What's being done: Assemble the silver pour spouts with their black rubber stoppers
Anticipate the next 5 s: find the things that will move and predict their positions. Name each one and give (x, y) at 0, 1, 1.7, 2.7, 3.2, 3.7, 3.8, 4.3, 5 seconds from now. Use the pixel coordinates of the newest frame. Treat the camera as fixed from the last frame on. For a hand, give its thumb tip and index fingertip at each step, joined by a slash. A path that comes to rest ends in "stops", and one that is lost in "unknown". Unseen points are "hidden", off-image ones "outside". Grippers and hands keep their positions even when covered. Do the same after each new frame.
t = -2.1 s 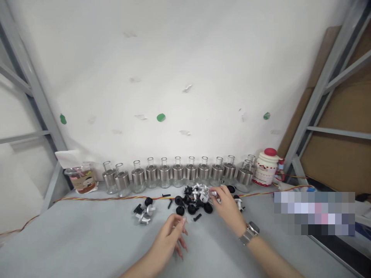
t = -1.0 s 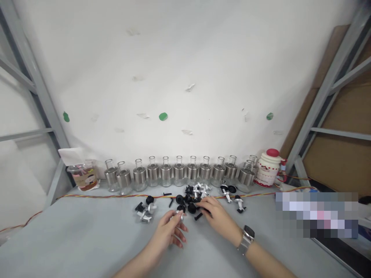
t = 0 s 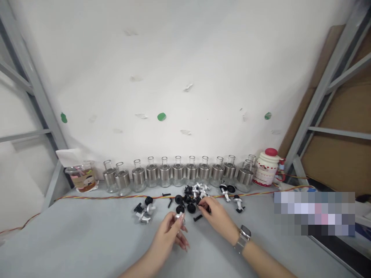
silver pour spout: (180, 219) (185, 223) (188, 238) (186, 239) (183, 226) (177, 215) (178, 220) (177, 219) (179, 227)
black spout lever: (198, 218) hidden hidden hidden hidden hidden hidden (199, 222) (192, 227)
left hand: (184, 214)/(182, 223) (190, 225)/(189, 215) (197, 253)/(191, 239) (196, 248)/(190, 238) (188, 228)/(187, 225) (181, 214)/(185, 221) (181, 213)/(185, 220) (182, 212)/(183, 211) (193, 229)/(186, 233)
right hand: (202, 206)/(200, 208) (195, 209)/(194, 210) (192, 218)/(190, 219) (188, 229)/(188, 227) (193, 215)/(186, 211) (196, 220)/(196, 220) (197, 219)/(197, 220) (194, 216)/(197, 217) (193, 222)/(193, 219)

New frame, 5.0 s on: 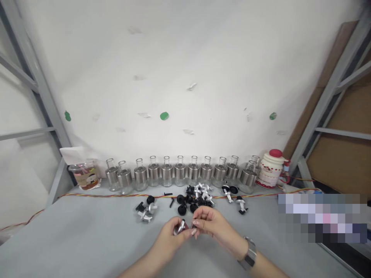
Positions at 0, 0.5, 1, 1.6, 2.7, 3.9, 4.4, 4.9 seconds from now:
silver pour spout: (181, 227) (184, 231) (186, 232) (187, 234) (186, 229) (190, 236) (189, 234) (188, 242)
black spout lever: (194, 227) (193, 228) (195, 229) (192, 232) (188, 230) hidden (193, 229) (191, 240)
left hand: (195, 229)/(188, 233) (195, 233)/(192, 240) (199, 239)/(190, 233) (196, 235)/(195, 238) (192, 231)/(191, 236) (192, 229)/(192, 244) (190, 226)/(191, 240) (195, 246)/(191, 246)
right hand: (195, 222)/(195, 219) (193, 220)/(195, 227) (199, 220)/(205, 229) (197, 221)/(202, 232) (195, 221)/(197, 233) (195, 225)/(198, 242) (195, 222)/(194, 236) (200, 236)/(194, 238)

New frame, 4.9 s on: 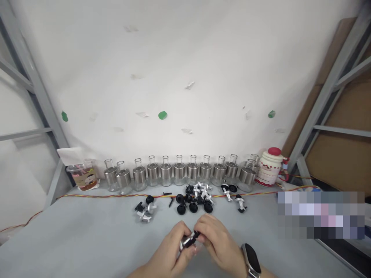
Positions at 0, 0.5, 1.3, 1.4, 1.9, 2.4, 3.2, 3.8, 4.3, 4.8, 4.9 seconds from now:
silver pour spout: (187, 242) (188, 237) (184, 229) (183, 226) (182, 223) (181, 226) (186, 220) (185, 221) (184, 218) (186, 222) (186, 222)
black spout lever: (190, 239) (191, 230) (188, 221) (188, 220) (186, 216) hidden hidden hidden hidden hidden hidden
black rubber stopper: (208, 207) (208, 207) (208, 205) (208, 205) (208, 205) (179, 239) (187, 224) (186, 225) (187, 222) (188, 227) (188, 227)
left hand: (194, 245)/(190, 246) (189, 227)/(192, 240) (185, 217)/(188, 231) (185, 217)/(187, 225) (185, 213)/(184, 208) (184, 215)/(187, 220) (190, 226)/(189, 211) (191, 229)/(191, 218) (186, 223)/(186, 209) (190, 227)/(192, 223) (190, 227)/(192, 223)
right hand: (198, 236)/(193, 237) (194, 223)/(193, 236) (198, 203)/(197, 214) (203, 199)/(201, 203) (206, 205)/(205, 203) (185, 248)/(180, 239) (192, 231)/(188, 226) (191, 233)/(188, 227) (194, 220)/(192, 220) (191, 221)/(195, 234) (190, 221)/(195, 232)

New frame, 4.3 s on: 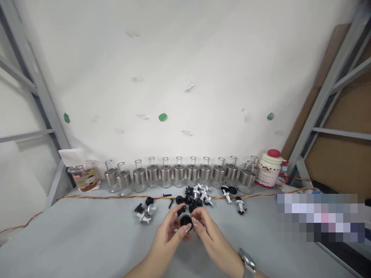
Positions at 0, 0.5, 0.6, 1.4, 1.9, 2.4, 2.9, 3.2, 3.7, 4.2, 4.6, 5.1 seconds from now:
silver pour spout: (184, 219) (186, 223) (186, 223) hidden hidden hidden hidden hidden (181, 232) (180, 233) (182, 238) (184, 221)
black rubber stopper: (186, 223) (187, 228) (187, 228) (185, 224) (185, 226) (187, 229) (187, 228) (188, 229) (187, 231) (186, 232) (189, 236) (190, 221)
left hand: (186, 225)/(186, 210) (189, 228)/(191, 224) (189, 228)/(192, 224) (183, 218)/(189, 218) (191, 230)/(192, 221) (194, 235)/(192, 224) (190, 238)/(190, 216) (186, 237)/(191, 218) (186, 239)/(191, 223) (180, 238)/(191, 225) (185, 239)/(188, 235) (188, 226)/(187, 213)
right hand: (193, 221)/(192, 221) (191, 223)/(195, 235) (190, 222)/(194, 234) (192, 221)/(190, 241) (192, 221)/(189, 246) (193, 219)/(189, 241) (189, 235)/(192, 230) (191, 236)/(185, 228) (194, 236)/(188, 234) (189, 238)/(189, 234) (191, 234)/(189, 239) (193, 218)/(196, 227)

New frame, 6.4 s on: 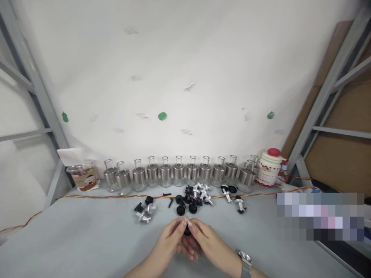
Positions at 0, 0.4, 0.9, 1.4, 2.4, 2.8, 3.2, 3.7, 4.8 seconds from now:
silver pour spout: hidden hidden hidden hidden hidden (184, 231) (189, 242) (191, 250) (217, 187)
black spout lever: hidden hidden hidden hidden hidden (187, 241) (191, 252) (193, 260) hidden
black rubber stopper: (187, 229) (186, 232) (187, 232) (186, 228) (189, 220) (183, 218) (188, 227) (191, 234) hidden
left hand: (186, 220)/(192, 225) (186, 222)/(191, 230) (186, 222)/(190, 230) (185, 219)/(189, 224) (190, 225)/(188, 214) (182, 226)/(183, 225) (191, 238)/(186, 223) (188, 241)/(188, 240) (186, 227)/(185, 216)
right hand: (188, 221)/(184, 234) (186, 224)/(187, 238) (186, 224)/(188, 238) (189, 217)/(180, 235) (196, 208)/(193, 235) (195, 220)/(190, 219) (195, 236)/(188, 231) (197, 242)/(194, 244) (218, 188)/(217, 196)

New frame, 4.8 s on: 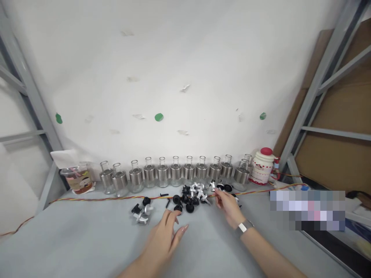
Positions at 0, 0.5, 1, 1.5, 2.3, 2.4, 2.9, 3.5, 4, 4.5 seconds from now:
silver pour spout with black lever: hidden hidden hidden (183, 229) (176, 217) (176, 217) (176, 219) (180, 219) (174, 216) (181, 223)
black rubber stopper: (190, 208) (190, 208) (190, 208) (190, 208) (193, 215) (191, 214) (182, 223) (184, 223) (179, 219) (184, 226)
left hand: (183, 226)/(182, 215) (183, 227)/(184, 217) (184, 228)/(185, 220) (178, 236)/(187, 214) (175, 206)/(183, 219) (173, 204)/(182, 224) (172, 206)/(181, 212) (180, 221)/(182, 209) (175, 215)/(179, 208) (183, 223)/(188, 220)
right hand: (215, 187)/(213, 195) (217, 192)/(215, 188) (220, 190)/(218, 191) (186, 220)/(185, 220) (192, 211)/(193, 214) (191, 208)/(192, 212) (189, 220)/(186, 217) (189, 220)/(190, 220) (189, 215)/(187, 217) (182, 232)/(185, 232)

